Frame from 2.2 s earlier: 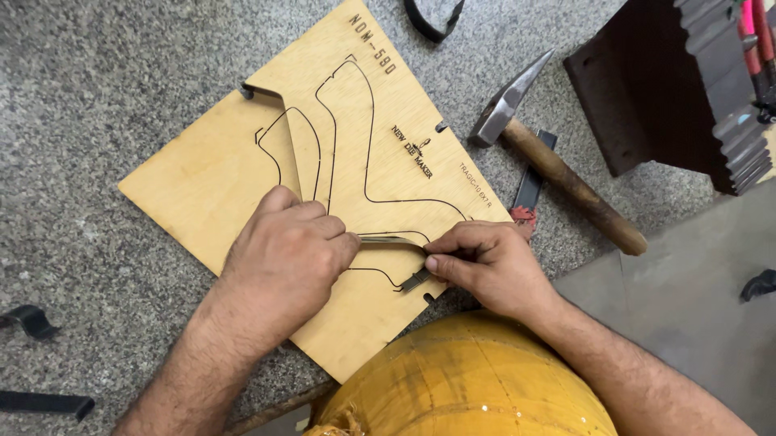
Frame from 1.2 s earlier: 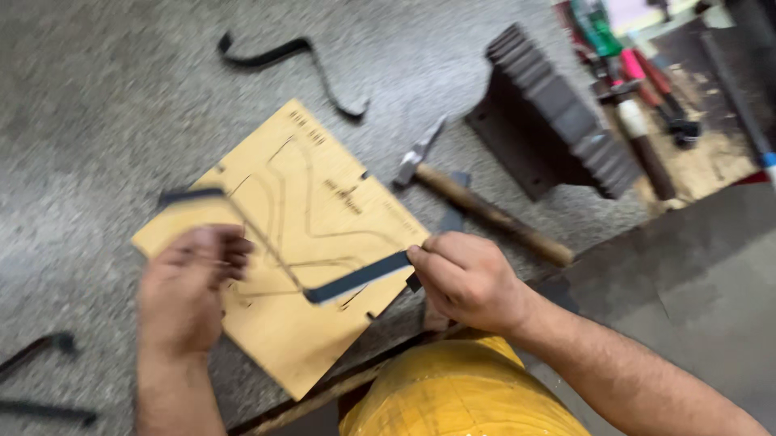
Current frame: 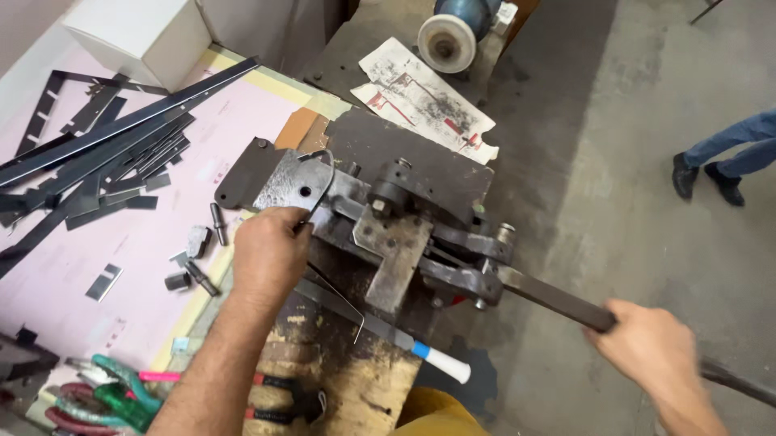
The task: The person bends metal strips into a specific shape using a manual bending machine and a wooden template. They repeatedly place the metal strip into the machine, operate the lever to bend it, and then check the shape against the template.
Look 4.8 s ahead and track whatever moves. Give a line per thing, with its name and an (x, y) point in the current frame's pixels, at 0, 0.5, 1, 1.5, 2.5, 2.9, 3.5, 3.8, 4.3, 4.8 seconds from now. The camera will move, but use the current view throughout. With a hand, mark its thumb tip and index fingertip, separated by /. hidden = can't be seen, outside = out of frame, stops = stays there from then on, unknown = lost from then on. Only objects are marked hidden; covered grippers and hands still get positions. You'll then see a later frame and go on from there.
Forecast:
bent steel strip: (303, 257) (323, 257) (318, 243) (315, 233) (296, 238) (263, 260) outside outside outside outside
bending machine's long metal lever: (630, 329) (682, 381) (660, 354) (651, 356) (634, 329) (619, 326) outside hidden hidden hidden
left hand: (308, 222)/(306, 213) (320, 218)/(319, 219) (315, 216)/(322, 205) (304, 223)/(321, 200) (287, 237)/(318, 193) (272, 235)/(309, 184) outside outside outside outside
right hand: (587, 324)/(604, 322) (631, 374)/(657, 376) (604, 359)/(627, 359) (603, 358)/(618, 357) (591, 338)/(601, 332) (569, 328)/(581, 316) outside outside outside outside

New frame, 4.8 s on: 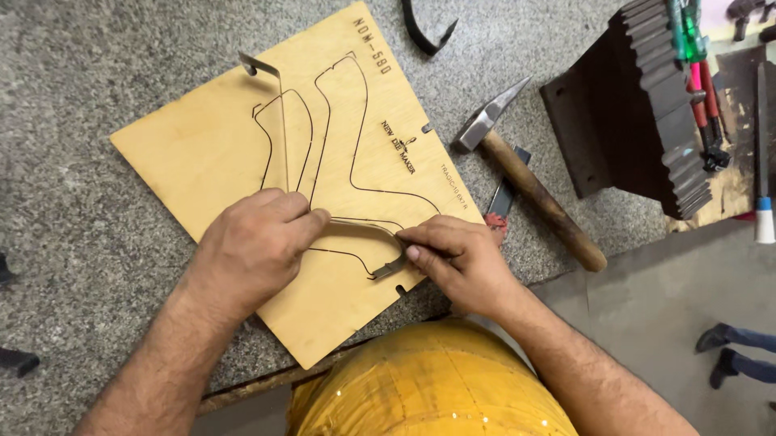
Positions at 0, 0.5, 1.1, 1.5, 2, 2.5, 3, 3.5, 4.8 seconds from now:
bent steel strip: (297, 212) (298, 214) (293, 217) (291, 218) (296, 229) (292, 226) (294, 225) (295, 221) outside
left hand: (305, 230)/(322, 217) (302, 225)/(318, 211) (295, 224)/(297, 169) (295, 231)/(282, 153) (312, 239)/(268, 174) (321, 242)/(273, 186) (306, 240)/(273, 177) (271, 218)/(269, 169) outside
right hand: (413, 251)/(406, 236) (412, 251)/(402, 230) (409, 252)/(395, 230) (408, 253)/(392, 230) (409, 257)/(391, 233) (409, 267)/(390, 235) (412, 266)/(394, 232) (392, 250)/(382, 214) outside

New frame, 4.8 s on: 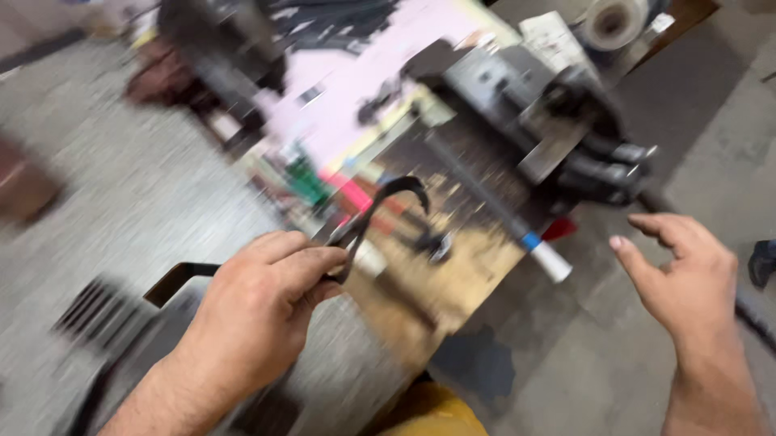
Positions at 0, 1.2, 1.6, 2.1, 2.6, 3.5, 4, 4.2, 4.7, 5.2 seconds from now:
bent steel strip: (309, 274) (478, 125) (480, 123) (479, 121) (478, 121) (478, 120) (478, 114) (477, 111) (506, 101) (347, 393)
bending machine's long metal lever: (734, 303) outside outside outside outside (773, 317) (756, 312) (746, 308) (703, 245) hidden
left hand: (335, 294)/(339, 266) (454, 129)/(488, 116) (457, 131)/(485, 120) (459, 127)/(484, 119) (461, 129)/(483, 123) (472, 125)/(478, 123) (475, 123)/(476, 118) (475, 118)/(476, 112) (499, 104)/(508, 105) outside
right hand: (616, 247)/(640, 226) (763, 355)/outside (731, 325)/(760, 336) (731, 325)/(754, 331) (721, 323)/(744, 331) (717, 307)/(733, 312) (703, 302)/(715, 304) (691, 298)/(702, 303) (637, 232)/(659, 201) (467, 308)/(455, 287)

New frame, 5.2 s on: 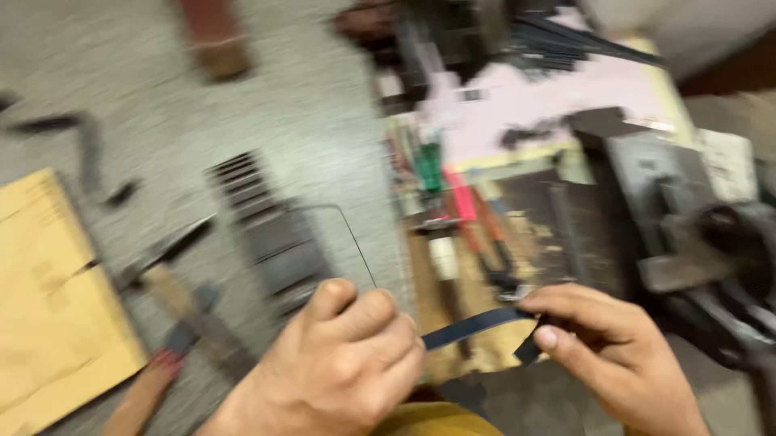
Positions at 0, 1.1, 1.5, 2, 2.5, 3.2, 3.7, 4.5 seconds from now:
bent steel strip: (406, 339) (1, 320) outside outside (34, 319) (18, 315) (18, 321) (16, 301)
left hand: (401, 370)/(394, 355) outside outside outside outside (14, 314)/outside (22, 321)/(12, 298) (0, 328)/(9, 307)
right hand: (537, 328)/(529, 307) (94, 346)/(102, 335) (89, 340)/(91, 327) (86, 343)/(84, 323) (85, 344)/(79, 324) (94, 349)/(90, 325) (87, 354)/(83, 326) (37, 358)/(50, 345)

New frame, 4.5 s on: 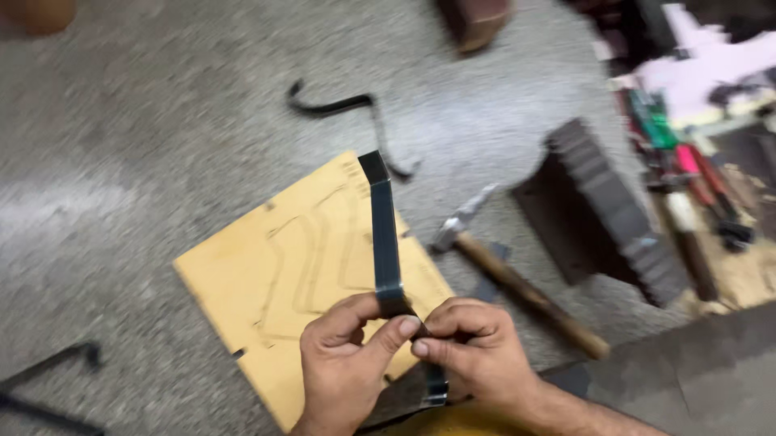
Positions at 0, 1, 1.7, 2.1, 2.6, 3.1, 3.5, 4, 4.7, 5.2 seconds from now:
bent steel strip: (390, 297) outside outside outside outside outside outside (522, 376) (324, 290) (335, 283)
wooden template board: (309, 285) (309, 285) (309, 285) (309, 285) (309, 285) (309, 285) (309, 285) (309, 285) (310, 249) (310, 243)
left hand: (412, 326)/(401, 303) outside outside outside outside outside outside (534, 398)/(518, 378) (393, 383)/(375, 372) (341, 304)/(338, 267)
right hand: (421, 350)/(426, 338) outside outside outside outside outside outside (613, 388)/(613, 374) (403, 253)/(405, 241) (412, 229)/(412, 224)

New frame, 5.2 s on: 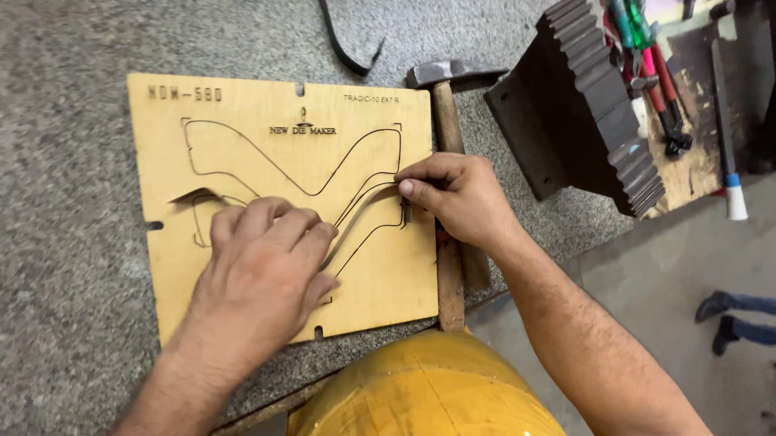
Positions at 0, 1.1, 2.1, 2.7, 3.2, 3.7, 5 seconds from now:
bent steel strip: (321, 260) (307, 273) (307, 275) (341, 292) (712, 261) outside (745, 57)
bending machine's long metal lever: hidden hidden hidden hidden hidden (745, 273) (775, 330)
left hand: (337, 288)/(330, 244) (286, 283)/(298, 279) (261, 236)/(244, 251) (286, 263)/(292, 265) (647, 271)/(694, 253) outside (723, 65)/(738, 64)
right hand: (405, 189)/(403, 183) (401, 202)/(398, 194) (406, 207)/(402, 200) (432, 198)/(432, 189) outside (742, 246)/(754, 246) (760, 294)/(767, 306)

